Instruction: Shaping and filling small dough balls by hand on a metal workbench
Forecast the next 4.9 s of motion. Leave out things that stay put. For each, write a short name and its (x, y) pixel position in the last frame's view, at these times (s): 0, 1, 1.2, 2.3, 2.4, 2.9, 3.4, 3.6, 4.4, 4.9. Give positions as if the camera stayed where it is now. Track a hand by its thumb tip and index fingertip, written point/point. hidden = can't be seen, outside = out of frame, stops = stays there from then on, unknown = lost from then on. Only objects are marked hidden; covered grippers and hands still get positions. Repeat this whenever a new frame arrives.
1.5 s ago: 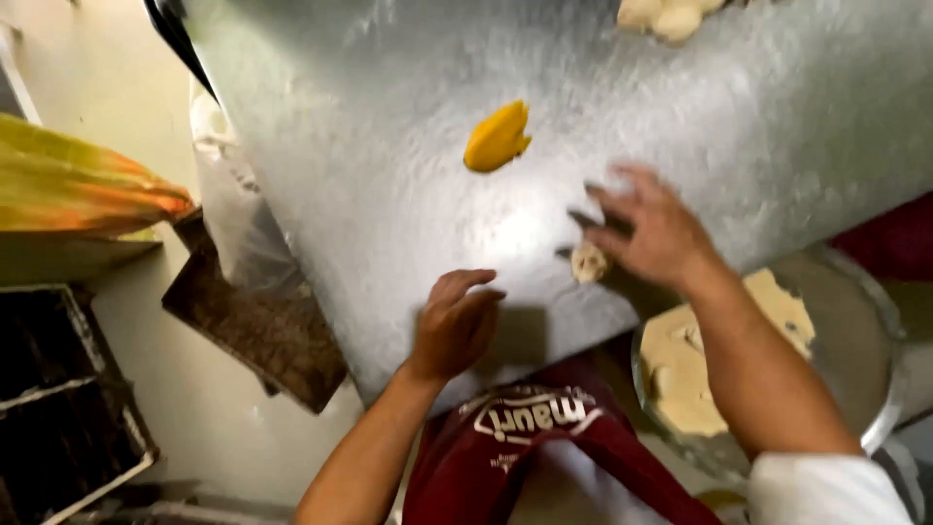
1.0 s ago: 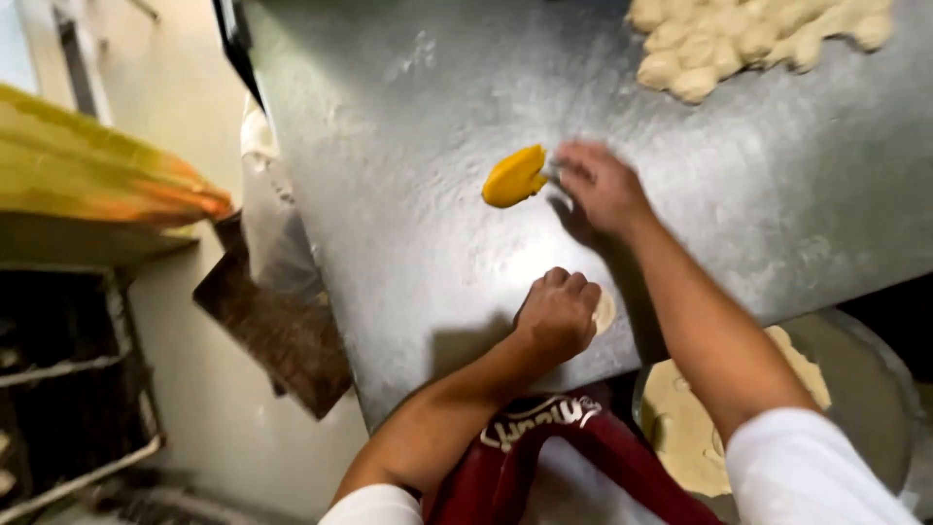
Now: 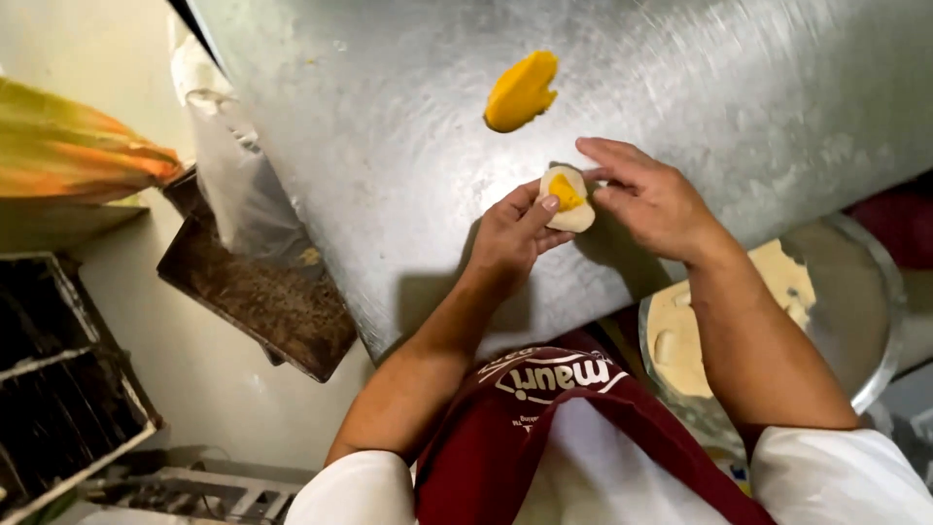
small white dough piece: (567, 200) (636, 207) (633, 196) (634, 191) (636, 211) (635, 214) hidden hidden hidden hidden
bunch of small dough rolls: hidden (758, 322) (758, 322) (758, 322) (758, 322) (758, 322) (758, 322) (758, 322) (758, 322) (779, 337)
left hand: (557, 196)/(561, 183) (630, 223)/(636, 201) (645, 261)/(646, 217) (625, 203)/(629, 175) (621, 214)/(630, 187) (615, 256)/(619, 221) (509, 290)/(516, 278) (534, 291)/(539, 274) (724, 283)/(694, 279) (733, 254)/(705, 253)
right hand: (592, 193)/(576, 159) (649, 201)/(652, 154) (647, 191)/(647, 153) (638, 197)/(641, 180) (636, 209)/(634, 193) (631, 226)/(627, 224) (579, 236)/(617, 181) (585, 208)/(615, 158) (739, 408)/(712, 388) (792, 356)/(788, 353)

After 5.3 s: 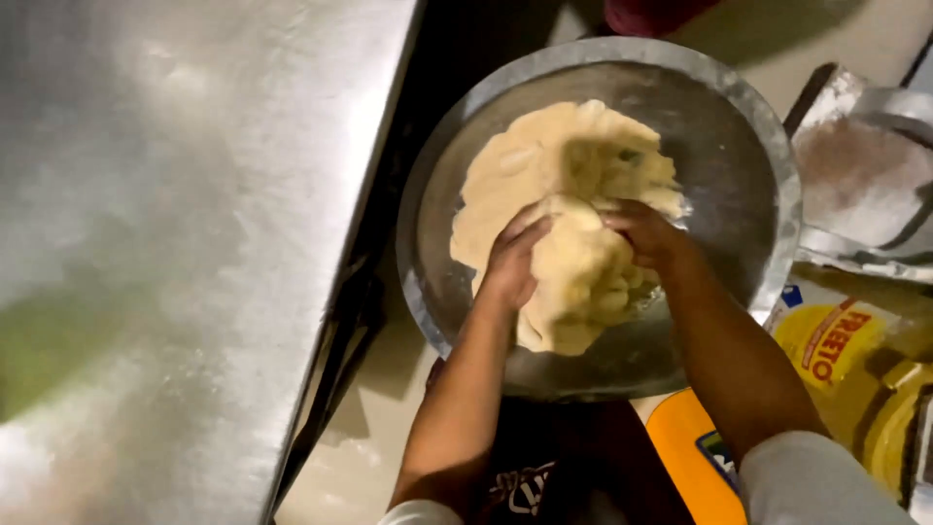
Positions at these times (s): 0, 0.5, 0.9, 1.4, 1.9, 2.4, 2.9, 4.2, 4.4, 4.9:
small white dough piece: hidden hidden hidden hidden hidden hidden hidden hidden (111, 447) outside
bunch of small dough rolls: (583, 262) (594, 266) (599, 296) (603, 284) hidden hidden hidden hidden hidden hidden
left hand: (538, 217)/(527, 204) (512, 230)/(493, 247) (561, 265)/(555, 263) (524, 259)/(537, 256) (491, 265)/(469, 224) (428, 483)/(463, 405) outside outside (115, 465)/(99, 447) outside
right hand: (615, 214)/(594, 199) (580, 206)/(573, 172) (629, 248)/(604, 257) (651, 242)/(632, 246) (607, 293)/(614, 254) (494, 350)/(488, 314) (326, 509)/(342, 499) outside outside outside

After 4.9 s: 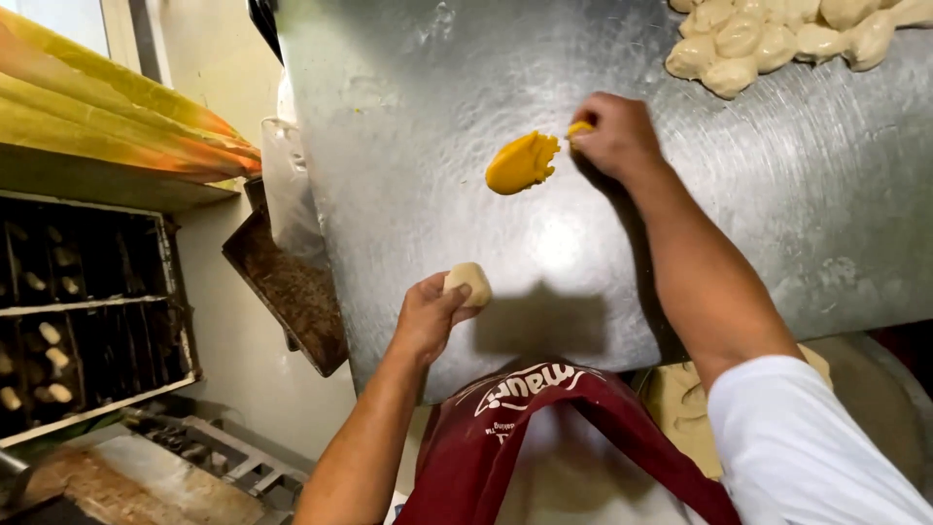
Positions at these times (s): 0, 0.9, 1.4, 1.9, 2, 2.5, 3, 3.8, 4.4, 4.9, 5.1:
small white dough piece: (468, 284) (574, 280) (599, 282) (589, 262) (573, 268) (573, 297) (597, 279) (593, 300) (586, 303) (562, 325) (553, 335)
pinch of yellow filling: (579, 130) (573, 284) hidden hidden hidden hidden hidden hidden hidden hidden hidden
left hand: (471, 285)/(471, 275) (579, 303)/(558, 243) (596, 285)/(597, 271) (592, 321)/(602, 279) (592, 323)/(603, 285) (582, 342)/(602, 309) (564, 341)/(584, 311) (582, 307)/(591, 282) (581, 335)/(591, 297) (526, 326)/(539, 312) (437, 319)/(445, 311)
right hand: (573, 140)/(574, 126) (586, 307)/(584, 274) (616, 288)/(612, 270) (608, 250)/(608, 211) (583, 235)/(578, 212) (585, 270)/(588, 261) (583, 333)/(590, 311) (600, 295)/(600, 273) (592, 328)/(596, 313) (565, 257)/(584, 248) (527, 331)/(578, 289)

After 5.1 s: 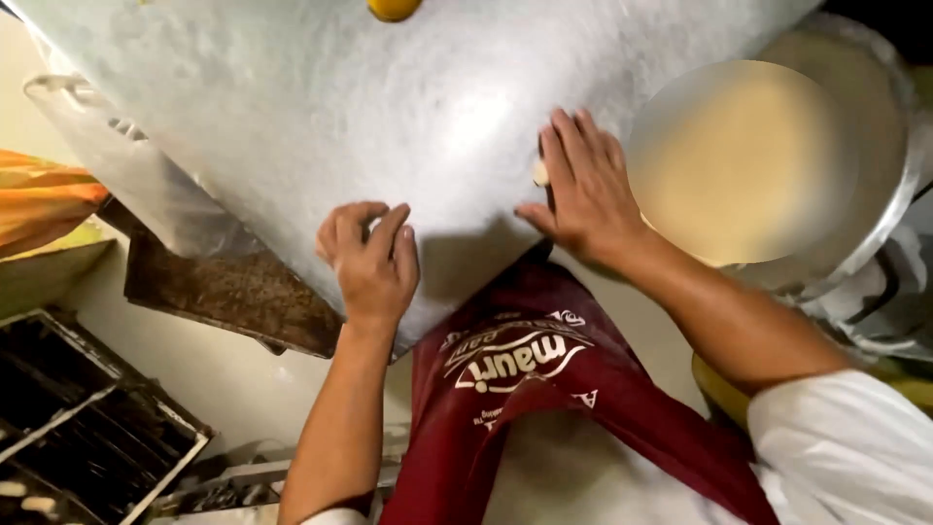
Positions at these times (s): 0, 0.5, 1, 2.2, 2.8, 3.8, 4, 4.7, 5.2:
small white dough piece: (544, 174) (552, 82) hidden hidden hidden hidden hidden hidden hidden
small white dough piece: hidden hidden hidden hidden (458, 135) (516, 76) (532, 78) (537, 81) (539, 84)
left hand: (410, 218)/(414, 204) (390, 201)/(391, 184) (456, 75)/(456, 50) (448, 198)/(445, 178) (450, 140)/(453, 121) (535, 122)/(474, 76) (552, 103)/(522, 51) (590, 158)/(568, 100) (596, 177)/(571, 110)
right hand: (515, 185)/(547, 106) (539, 94)/(553, 82) outside (477, 69)/(486, 65) outside (547, 130)/(528, 94) (561, 83)/(552, 59) (549, 66)/(523, 4) (504, 24)/(489, 17)

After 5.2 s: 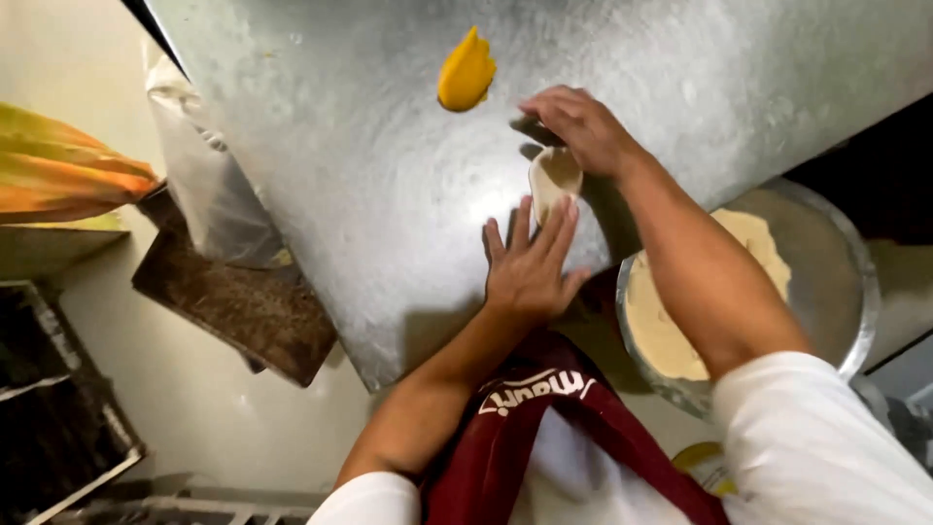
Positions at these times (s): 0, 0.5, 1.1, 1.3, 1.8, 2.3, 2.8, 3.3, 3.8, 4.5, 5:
small white dough piece: (554, 182) (562, 166) (557, 184) (561, 177) (539, 251) (559, 259) hidden hidden hidden hidden hidden
small white dough piece: hidden hidden hidden hidden hidden hidden outside (648, 76) (564, 141) (470, 214) (486, 180)
pinch of yellow filling: hidden hidden hidden hidden hidden hidden hidden hidden hidden (543, 35) (499, 194)
left hand: (590, 266)/(577, 208) (578, 267)/(561, 219) (552, 225)/(552, 201) (557, 231)/(555, 194) (453, 297)/(453, 281) (475, 288)/(481, 273) (496, 245)/(492, 242) (482, 246)/(484, 236) (523, 209)/(522, 182) (470, 209)/(466, 204) (492, 176)/(491, 166)
right hand: (534, 133)/(523, 126) (567, 251)/(563, 216) (565, 210)/(564, 200) (569, 211)/(568, 205) (521, 254)/(545, 198) (568, 268)/(558, 225) outside (649, 86)/(648, 86) (517, 149)/(501, 119) (542, 38)/(535, 7) (508, 190)/(493, 173)

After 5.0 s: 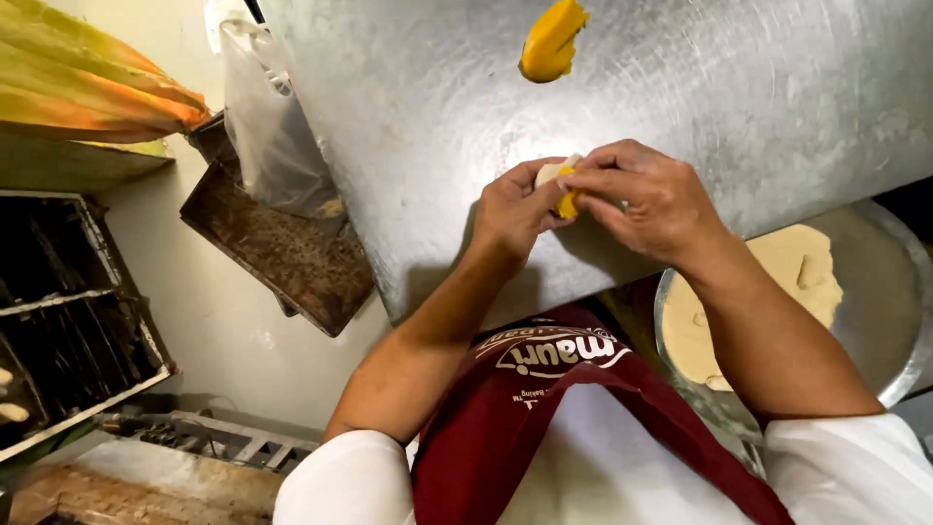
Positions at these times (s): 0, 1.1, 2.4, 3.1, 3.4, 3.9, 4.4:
small white dough piece: (555, 179) (566, 206) (596, 201) (637, 183) (637, 196) (635, 195) (632, 202)
pinch of yellow filling: (567, 197) (575, 217) hidden hidden hidden hidden hidden
left hand: (562, 177)/(560, 163) (570, 222)/(543, 178) (644, 280)/(634, 222) (636, 276)/(634, 232) (624, 277)/(634, 237) (635, 286)/(629, 232) (646, 198)/(650, 156)
right hand: (581, 196)/(569, 176) (592, 251)/(588, 205) (586, 140)/(588, 113) (642, 259)/(641, 235) (632, 258)/(630, 237) (629, 243)/(627, 218) (642, 195)/(639, 161)

